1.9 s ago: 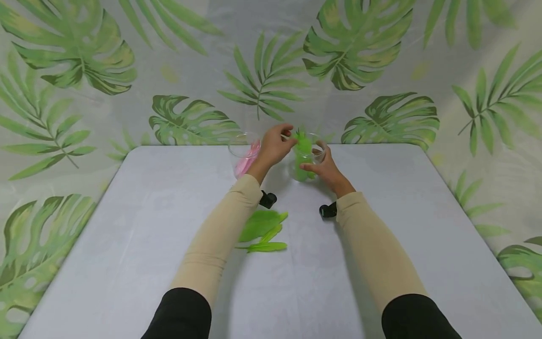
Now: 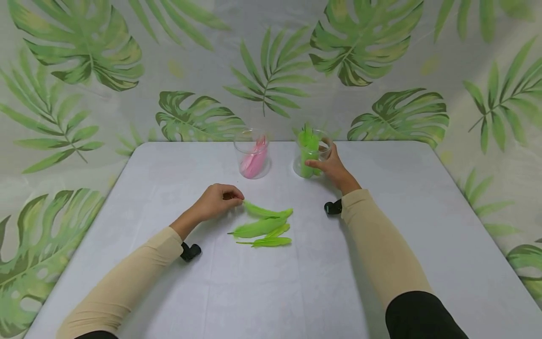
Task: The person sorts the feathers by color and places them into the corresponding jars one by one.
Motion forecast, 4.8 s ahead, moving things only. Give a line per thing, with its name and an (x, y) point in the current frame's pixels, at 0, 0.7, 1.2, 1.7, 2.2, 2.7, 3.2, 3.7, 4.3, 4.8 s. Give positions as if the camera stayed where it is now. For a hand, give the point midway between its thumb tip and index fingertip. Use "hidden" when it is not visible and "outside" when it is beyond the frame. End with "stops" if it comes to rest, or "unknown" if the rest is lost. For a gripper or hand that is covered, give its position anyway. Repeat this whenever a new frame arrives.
long green feather: (264, 212) (281, 172) (294, 165) (313, 123) (312, 138) (311, 143) stops
left hand: (247, 201) (265, 162) (290, 140) (302, 112) (306, 122) (309, 129) stops

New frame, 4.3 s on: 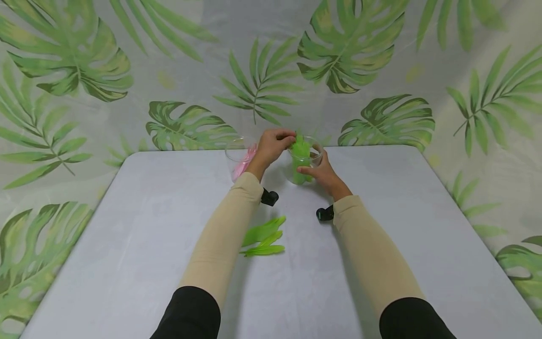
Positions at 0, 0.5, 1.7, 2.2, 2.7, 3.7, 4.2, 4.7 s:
broad green feather: (262, 231) (262, 231) (262, 231) (262, 231) (253, 234) (253, 210) (246, 197) (251, 202)
left hand: (299, 138) (300, 138) (284, 152) (233, 227) (230, 239) (235, 216) (248, 204) (252, 195)

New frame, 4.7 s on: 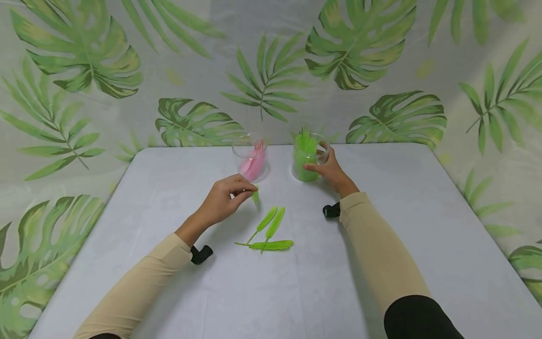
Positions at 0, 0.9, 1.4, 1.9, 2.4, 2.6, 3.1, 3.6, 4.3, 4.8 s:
broad green feather: (256, 197) (279, 164) (291, 138) (302, 131) (301, 135) (303, 139) (308, 146) (308, 150) stops
left hand: (258, 191) (265, 145) (279, 118) (290, 112) (293, 114) (297, 117) (307, 127) (309, 132) stops

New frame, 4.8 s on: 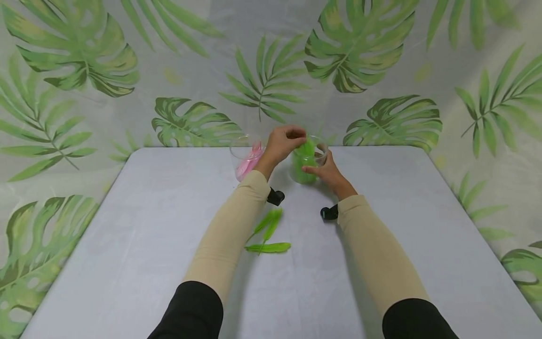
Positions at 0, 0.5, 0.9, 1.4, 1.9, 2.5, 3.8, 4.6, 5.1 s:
small green feather: (265, 222) (265, 222) (265, 222) (265, 221) (258, 234) (269, 198) (303, 144) stops
left hand: (309, 137) (302, 136) (276, 175) (255, 230) (258, 230) (272, 201) (295, 128) (303, 123) (306, 129)

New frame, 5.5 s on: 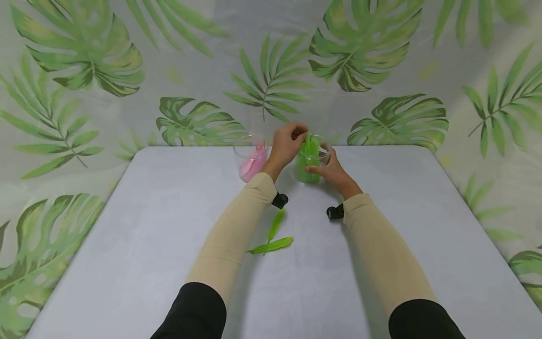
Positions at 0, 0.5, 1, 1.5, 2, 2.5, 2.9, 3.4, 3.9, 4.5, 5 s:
small green feather: (276, 225) (276, 225) (276, 225) (276, 225) (278, 222) (277, 218) (269, 210) (266, 205) (272, 182) (289, 134) (303, 128)
left hand: (310, 132) (311, 133) (309, 131) (278, 208) (270, 244) (272, 246) (276, 241) (282, 231) (278, 175) (273, 126) (287, 121)

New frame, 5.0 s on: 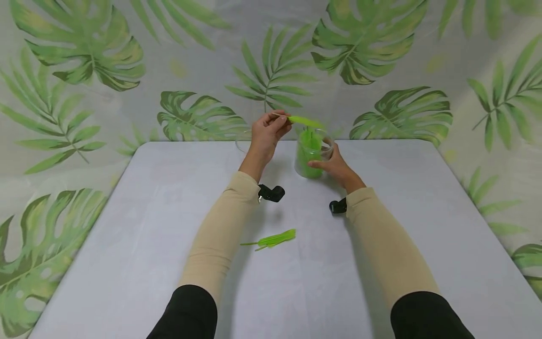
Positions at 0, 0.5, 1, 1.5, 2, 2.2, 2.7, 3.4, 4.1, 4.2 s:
small green feather: (306, 122) (311, 136) (313, 143) (313, 145) (313, 147) hidden hidden hidden hidden hidden
left hand: (290, 115) (296, 126) (304, 131) (305, 135) (298, 135) (290, 156) (254, 223) (252, 242) stops

